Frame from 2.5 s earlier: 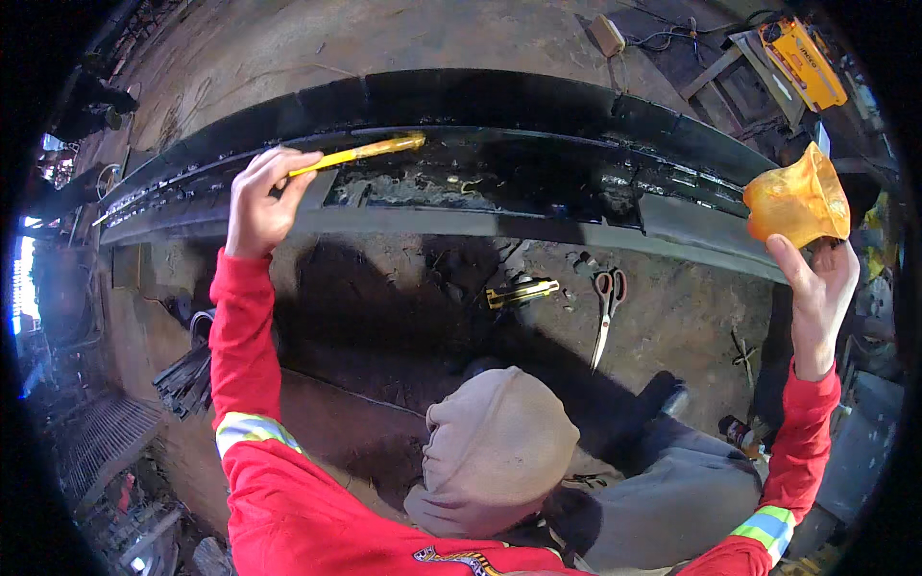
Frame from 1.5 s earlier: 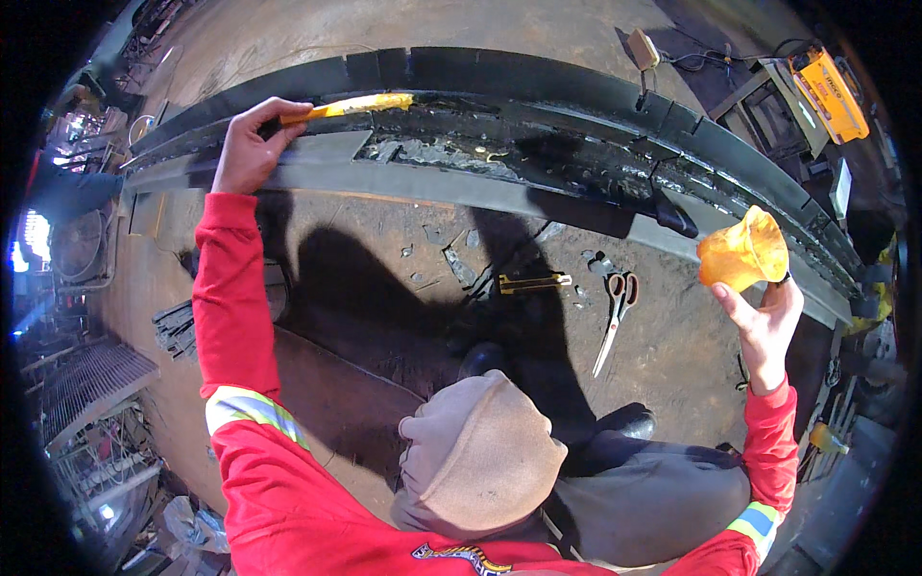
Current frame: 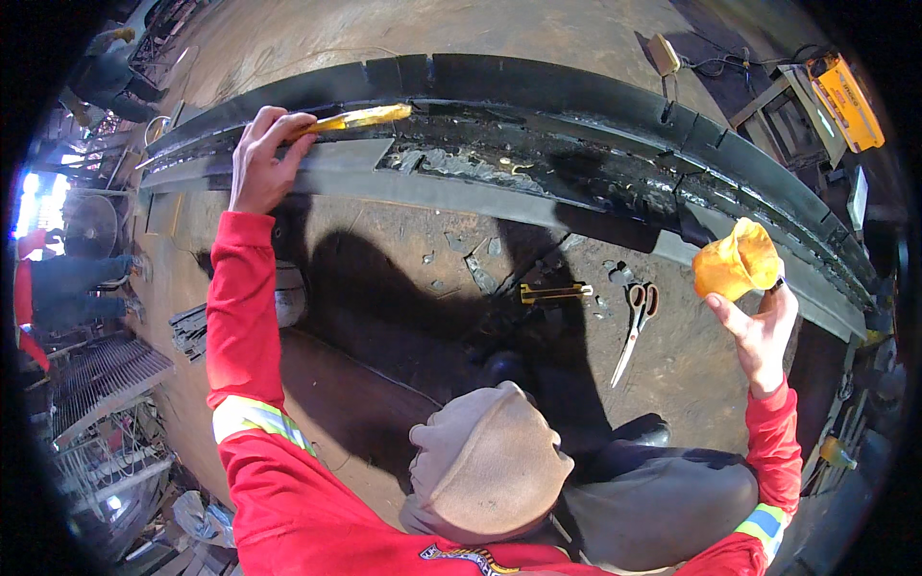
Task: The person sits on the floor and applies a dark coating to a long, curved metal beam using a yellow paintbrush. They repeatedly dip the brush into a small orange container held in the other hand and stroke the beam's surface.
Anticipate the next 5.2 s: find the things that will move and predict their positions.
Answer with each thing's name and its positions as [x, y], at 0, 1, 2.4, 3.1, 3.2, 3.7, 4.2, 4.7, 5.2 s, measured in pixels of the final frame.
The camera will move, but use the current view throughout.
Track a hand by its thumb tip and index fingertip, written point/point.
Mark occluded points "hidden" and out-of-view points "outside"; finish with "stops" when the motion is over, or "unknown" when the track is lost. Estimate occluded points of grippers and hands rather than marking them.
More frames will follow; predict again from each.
yellow paintbrush: [346, 121] [327, 118] [347, 120] [329, 116] [326, 121] [354, 104] [361, 115] [379, 122] [411, 107]
left hand: [309, 134]/[309, 117] [294, 130]/[296, 112] [318, 127]/[313, 117] [292, 130]/[285, 116] [292, 139]/[285, 124] [310, 120]/[308, 103] [321, 126]/[316, 113] [340, 133]/[335, 121] [363, 114]/[361, 100]

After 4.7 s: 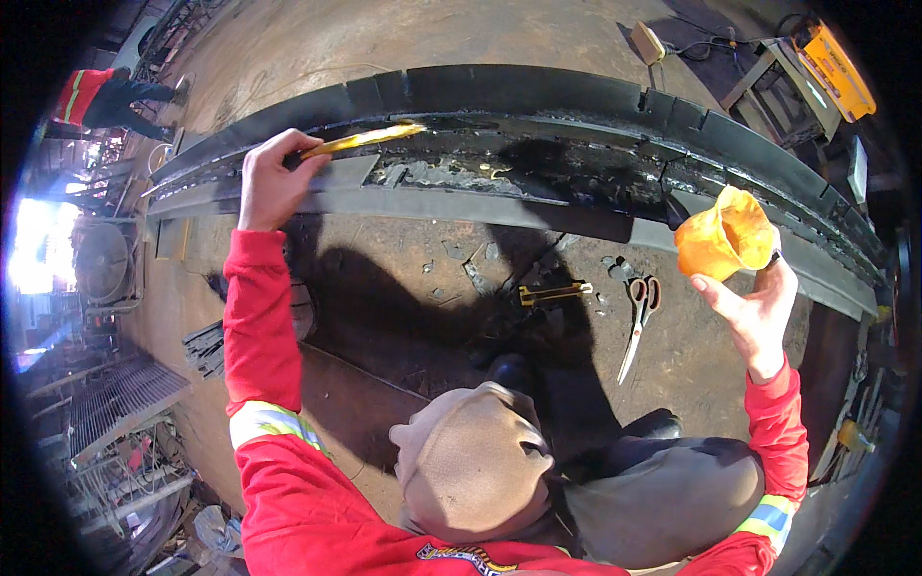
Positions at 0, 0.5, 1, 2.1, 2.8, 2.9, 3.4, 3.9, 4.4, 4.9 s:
yellow paintbrush: [360, 140] [387, 123] [414, 137] [403, 141] [375, 139] [377, 134] [456, 128] [454, 133] [443, 170] [439, 124]
left hand: [325, 154]/[319, 143] [343, 134]/[339, 122] [391, 144]/[384, 130] [382, 151]/[370, 140] [342, 151]/[332, 140] [349, 143]/[339, 132] [417, 139]/[403, 127] [412, 143]/[402, 129] [403, 179]/[389, 183] [403, 120]/[377, 144]

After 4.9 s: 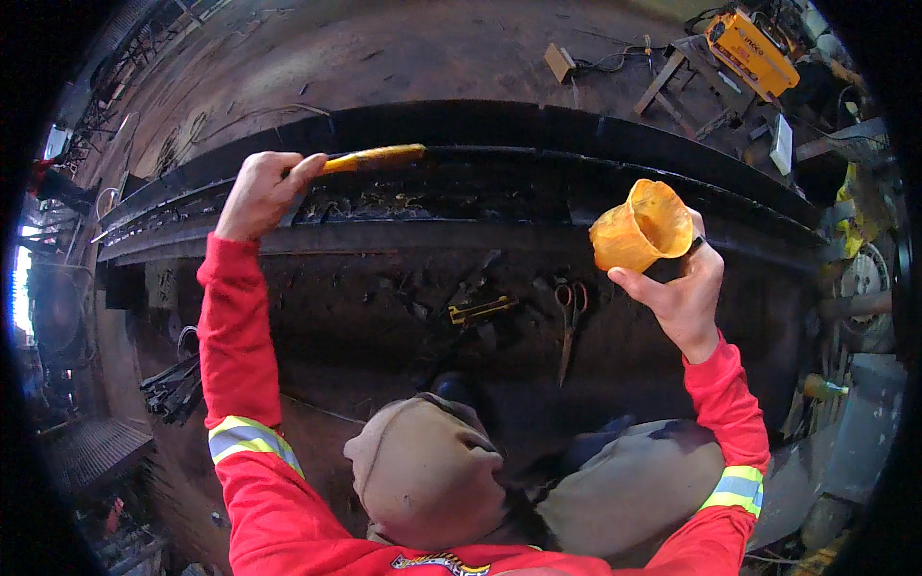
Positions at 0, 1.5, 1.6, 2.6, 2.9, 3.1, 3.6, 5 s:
yellow paintbrush: [360, 158] [371, 187] [375, 184] [343, 149] [348, 155] [352, 160] [365, 176] [356, 412]
small orange container: [641, 228] [670, 239] [667, 242] [540, 243] [511, 225] [527, 236] [629, 268] [631, 256]
left hand: [328, 157]/[307, 181] [336, 202]/[323, 197] [340, 199]/[327, 194] [330, 154]/[322, 148] [378, 141]/[370, 132] [428, 141]/[419, 133] [373, 237]/[373, 225] [381, 421]/[380, 423]
right hand: [614, 273]/[644, 219] [651, 281]/[680, 235] [648, 285]/[677, 240] [529, 300]/[552, 248] [497, 286]/[526, 232] [515, 287]/[546, 242] [621, 304]/[636, 258] [613, 290]/[634, 239]

